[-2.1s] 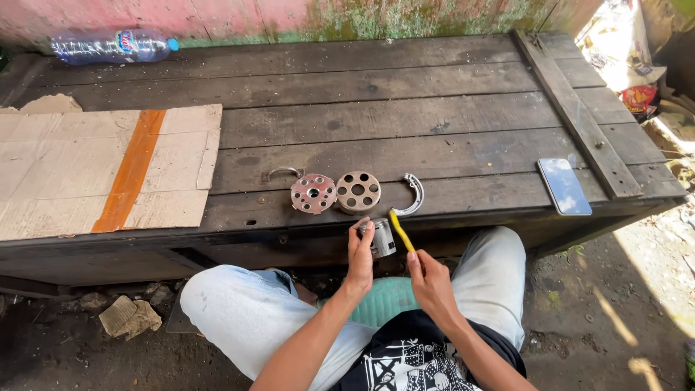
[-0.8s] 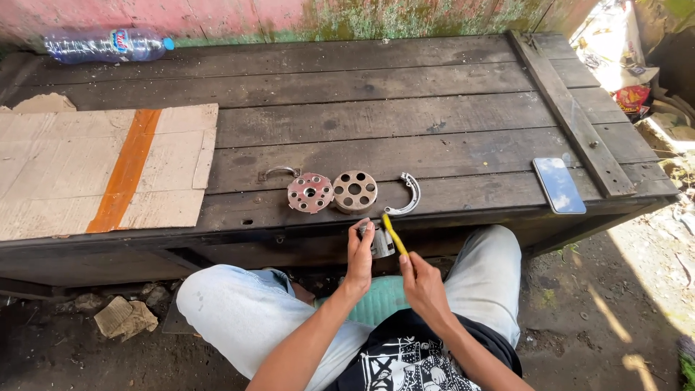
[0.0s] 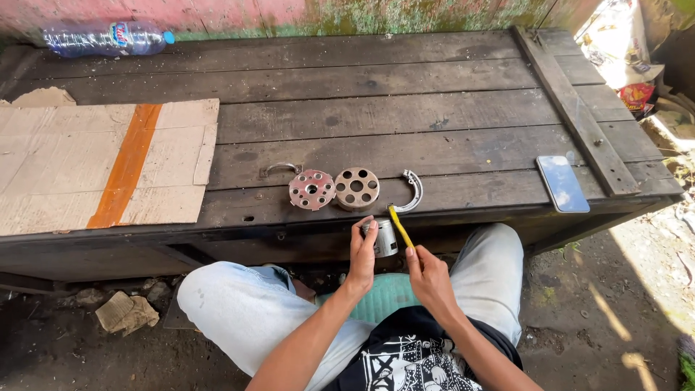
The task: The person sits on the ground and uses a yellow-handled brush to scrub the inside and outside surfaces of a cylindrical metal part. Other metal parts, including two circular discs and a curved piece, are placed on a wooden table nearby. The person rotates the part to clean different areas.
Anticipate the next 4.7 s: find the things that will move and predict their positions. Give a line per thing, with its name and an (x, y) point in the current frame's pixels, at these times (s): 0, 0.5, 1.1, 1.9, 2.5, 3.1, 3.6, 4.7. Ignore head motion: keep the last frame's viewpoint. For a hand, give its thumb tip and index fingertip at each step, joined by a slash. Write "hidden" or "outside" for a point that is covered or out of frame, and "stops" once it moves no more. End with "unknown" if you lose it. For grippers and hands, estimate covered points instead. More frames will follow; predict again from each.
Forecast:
yellow-handled brush: (402, 230) (399, 231) (389, 240) (396, 232) (387, 245) (393, 238) (394, 237) (387, 249)
right hand: (411, 249)/(412, 274) (406, 251)/(415, 273) (397, 260)/(404, 282) (403, 253)/(409, 276) (394, 265)/(399, 287) (399, 259)/(401, 281) (400, 259)/(403, 280) (393, 268)/(397, 290)

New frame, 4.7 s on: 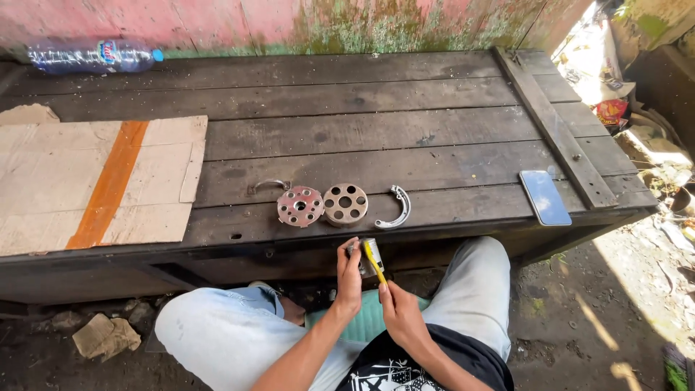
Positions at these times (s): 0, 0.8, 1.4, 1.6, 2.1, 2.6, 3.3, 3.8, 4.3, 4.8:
silver metal piston: (367, 258) (366, 259) (371, 264) (368, 261) (367, 260) (368, 260) (367, 259) (363, 249) (357, 249) (353, 244)
yellow-handled brush: (376, 265) (379, 261) (384, 256) (388, 255) (383, 254) (384, 252) (384, 252) (370, 272) (359, 274) (363, 273)
left hand: (355, 246)/(358, 242) (361, 244)/(361, 242) (369, 246)/(371, 242) (364, 245)/(365, 242) (362, 242)/(364, 242) (363, 243)/(365, 241) (363, 242)/(364, 240) (344, 236)/(355, 229) (335, 234)/(348, 227) (331, 236)/(337, 229)
right hand: (382, 285)/(386, 307) (385, 282)/(385, 303) (387, 279)/(387, 300) (391, 277)/(390, 299) (387, 276)/(386, 298) (387, 274)/(388, 296) (388, 273)/(389, 295) (380, 293)/(383, 313) (371, 294)/(378, 319) (372, 296)/(378, 318)

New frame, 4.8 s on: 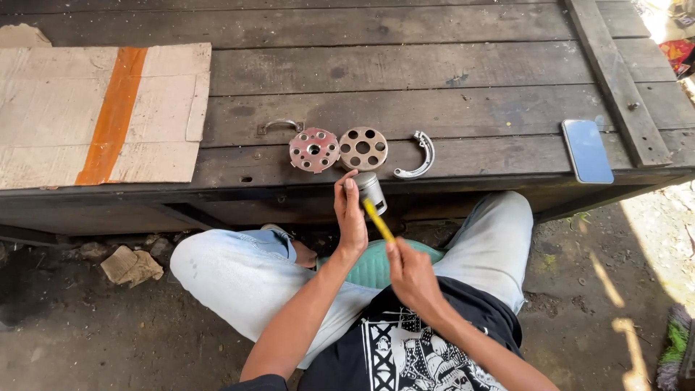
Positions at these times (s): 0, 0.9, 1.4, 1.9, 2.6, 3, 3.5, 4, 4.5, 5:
yellow-handled brush: (380, 223) (386, 219) (388, 214) (377, 225) (387, 214) (393, 215) (395, 213) (396, 211) (389, 218) (390, 216)
left hand: (348, 182)/(353, 175) (349, 186)/(351, 177) (351, 190)/(350, 180) (344, 189)/(353, 180) (364, 183)/(357, 178) (369, 184)/(363, 179) (364, 183)/(368, 175) stops
right hand: (388, 246)/(393, 268) (394, 242)/(400, 263) (398, 236)/(400, 261) (385, 247)/(390, 270) (393, 241)/(398, 264) (398, 238)/(403, 263) (401, 235)/(406, 258) (400, 234)/(403, 257) (396, 239)/(402, 261) (397, 238)/(399, 261)

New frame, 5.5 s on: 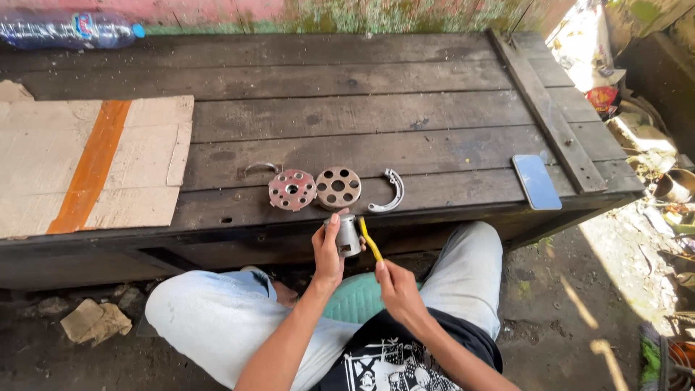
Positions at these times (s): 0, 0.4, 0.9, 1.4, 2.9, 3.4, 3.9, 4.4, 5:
yellow-handled brush: (371, 242) (368, 246) (356, 256) (370, 245) (370, 243) (371, 243) (373, 252) (365, 254) (361, 266)
left hand: (337, 217)/(351, 211) (337, 215)/(354, 210) (338, 216)/(356, 211) (336, 216)/(355, 211) (341, 217)/(357, 211) (340, 213)/(354, 213) (348, 211)/(352, 195) (337, 211)/(348, 199) (337, 213)/(350, 201)
right hand: (379, 262)/(383, 285) (376, 265)/(381, 287) (369, 273)/(378, 295) (377, 267)/(378, 287) (381, 261)/(385, 281) (383, 261)/(387, 278) (388, 270)/(404, 281) (382, 267)/(400, 282) (380, 271)/(398, 292)

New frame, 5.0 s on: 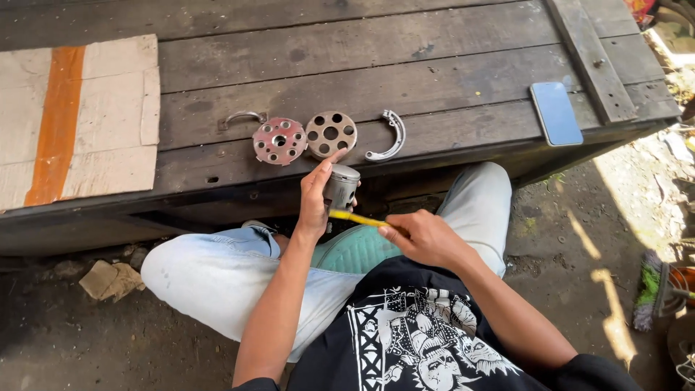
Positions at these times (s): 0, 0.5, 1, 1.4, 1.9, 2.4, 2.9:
yellow-handled brush: (361, 219) (366, 216) (371, 206) (372, 215) (378, 201) (368, 200) (371, 193)
left hand: (330, 165)/(345, 149) (337, 171)/(350, 150) (327, 164)/(356, 160) (342, 171)/(363, 163) (344, 171)/(358, 161) (340, 168)/(355, 163) (341, 169)/(351, 158)
right hand: (381, 224)/(401, 244) (389, 221)/(407, 238) (393, 212)/(404, 235) (392, 222)/(403, 242) (398, 211)/(407, 232) (388, 211)/(400, 238) (388, 210)/(403, 237)

